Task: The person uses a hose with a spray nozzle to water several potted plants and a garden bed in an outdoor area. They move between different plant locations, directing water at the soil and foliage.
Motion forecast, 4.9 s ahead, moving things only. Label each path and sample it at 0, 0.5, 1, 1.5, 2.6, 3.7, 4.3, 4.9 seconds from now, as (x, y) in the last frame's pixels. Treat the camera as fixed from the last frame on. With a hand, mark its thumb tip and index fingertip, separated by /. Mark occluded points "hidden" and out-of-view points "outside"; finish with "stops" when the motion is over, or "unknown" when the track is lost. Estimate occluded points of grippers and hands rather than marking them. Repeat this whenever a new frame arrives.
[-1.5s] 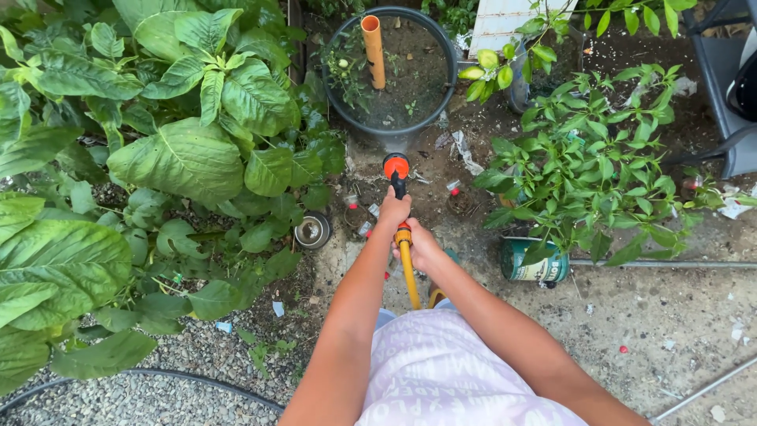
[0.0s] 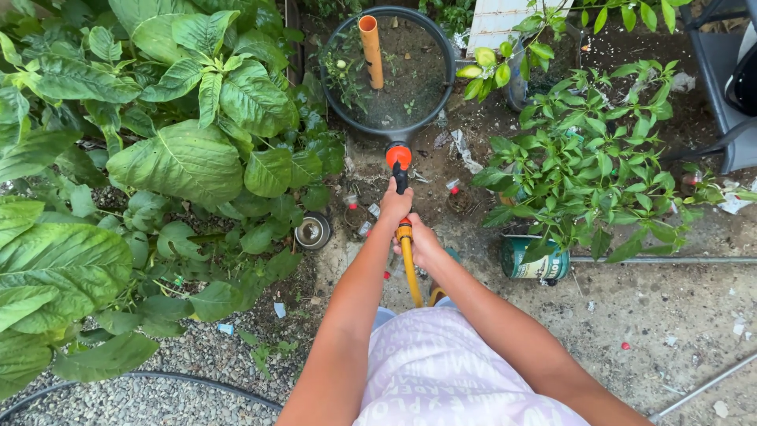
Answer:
yellow hose with orange and black spray nozzle: (400, 176) (398, 176) (399, 177) (402, 177) (381, 189) (378, 179) stops
left hand: (411, 188)/(393, 178) (411, 189)/(392, 179) (412, 189)/(393, 179) (414, 189)/(395, 179) (396, 198)/(377, 190) (393, 189)/(374, 181) stops
right hand: (406, 212)/(397, 226) (407, 211)/(397, 224) (408, 211)/(398, 224) (410, 211)/(400, 225) (392, 220)/(385, 235) (390, 215)/(386, 230) stops

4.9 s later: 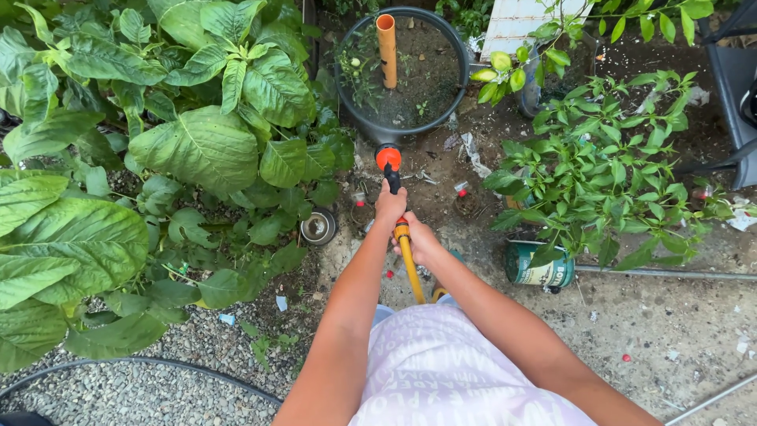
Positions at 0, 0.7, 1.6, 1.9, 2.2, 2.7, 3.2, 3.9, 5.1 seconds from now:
yellow hose with orange and black spray nozzle: (392, 178) (391, 173) (402, 180) (401, 178) (400, 177) (401, 175) (398, 172) (417, 155) (414, 154)
left hand: (405, 187)/(386, 180) (403, 184)/(384, 175) (412, 191)/(395, 181) (413, 190)/(395, 180) (412, 189)/(394, 180) (413, 186)/(395, 176) (409, 180)/(391, 179) (428, 167)/(411, 164) (423, 164)/(406, 163)
right hand: (402, 209)/(394, 225) (404, 207)/(395, 223) (401, 211)/(394, 224) (404, 209)/(395, 223) (403, 209)/(396, 223) (405, 210)/(397, 223) (407, 205)/(400, 219) (424, 185)/(419, 200) (421, 183)/(418, 198)

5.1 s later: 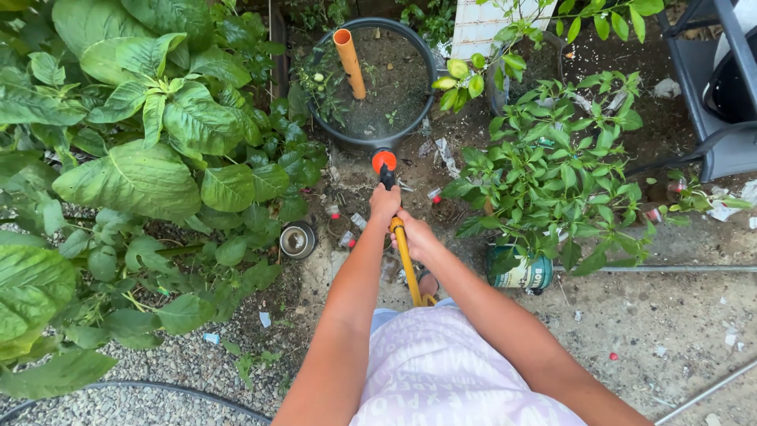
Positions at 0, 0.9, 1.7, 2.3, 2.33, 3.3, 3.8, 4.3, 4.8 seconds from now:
yellow hose with orange and black spray nozzle: (387, 178) (385, 176) (372, 175) (361, 183) (361, 183) (357, 190) (361, 186) (362, 197) (367, 202)
left hand: (397, 187)/(382, 185) (397, 186)/(380, 184) (386, 183)/(369, 180) (375, 190)/(358, 188) (375, 191)/(358, 189) (370, 200)/(355, 197) (374, 197)/(360, 191) (377, 206)/(362, 202) (380, 211)/(365, 208)
right hand: (394, 207)/(393, 222) (392, 207)/(392, 222) (387, 206)/(386, 222) (377, 215)/(377, 231) (375, 216)/(375, 232) (364, 223)/(364, 240) (368, 223)/(367, 240) (368, 230)/(365, 247) (372, 234)/(371, 250)

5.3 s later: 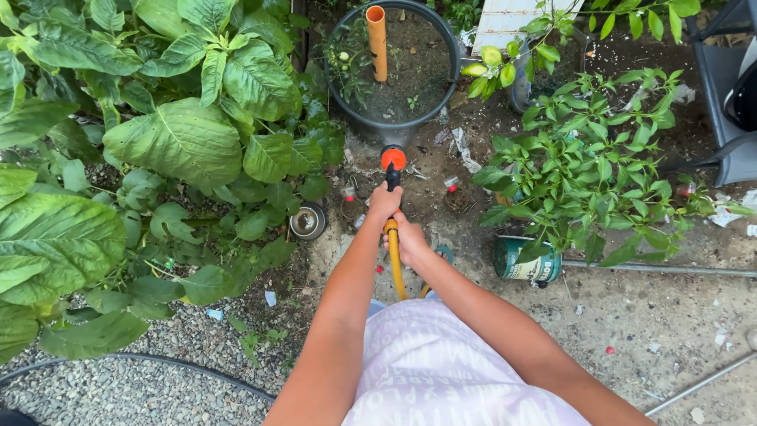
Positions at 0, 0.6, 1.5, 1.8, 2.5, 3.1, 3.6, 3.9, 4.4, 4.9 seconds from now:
yellow hose with orange and black spray nozzle: (393, 176) (387, 175) (376, 172) (378, 171) (375, 169) (370, 164) (369, 104) (382, 70) (389, 45) (365, 36)
left hand: (402, 188)/(387, 183) (398, 186)/(380, 183) (390, 183)/(373, 179) (390, 181)/(374, 177) (389, 178)/(372, 175) (388, 172)/(376, 174) (397, 118)/(374, 115) (411, 86)/(388, 85) (424, 60)/(395, 64) (394, 40)/(363, 52)
right hand: (393, 208)/(388, 225) (392, 207)/(390, 223) (388, 206)/(386, 223) (389, 207)/(387, 224) (389, 203)/(387, 220) (399, 193)/(400, 210) (400, 137)/(399, 157) (418, 111)/(414, 131) (427, 80)/(432, 101) (399, 60)/(403, 82)

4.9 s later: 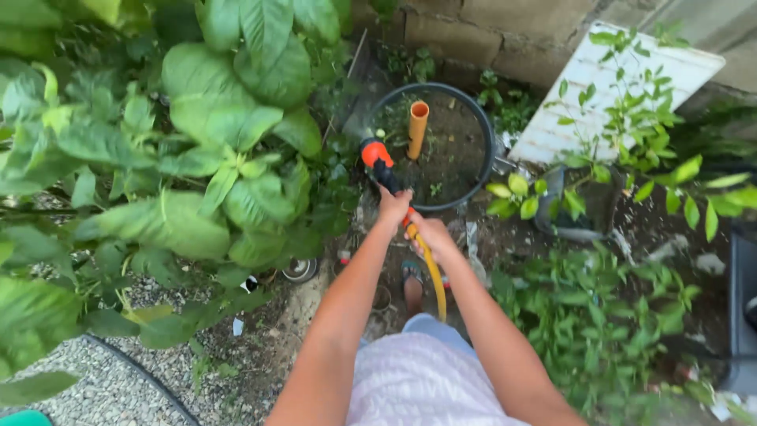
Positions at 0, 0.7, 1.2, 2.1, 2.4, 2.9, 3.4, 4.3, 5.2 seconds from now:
yellow hose with orange and black spray nozzle: (386, 176) (364, 75) (360, 60) (366, 61) (371, 57) (369, 55) (363, 43) (365, 78) (351, 99)
left hand: (413, 189)/(383, 183) (386, 84)/(361, 82) (381, 70)/(352, 72) (391, 72)/(360, 72) (391, 66)/(363, 72) (385, 64)/(364, 70) (377, 48)/(356, 53) (379, 76)/(360, 89) (365, 97)/(346, 108)
right hand: (410, 213)/(409, 233) (386, 99)/(387, 118) (386, 75)/(389, 94) (401, 78)/(403, 94) (398, 77)/(402, 94) (392, 72)/(394, 91) (389, 71)/(389, 85) (393, 92)/(396, 107) (377, 118)/(380, 131)

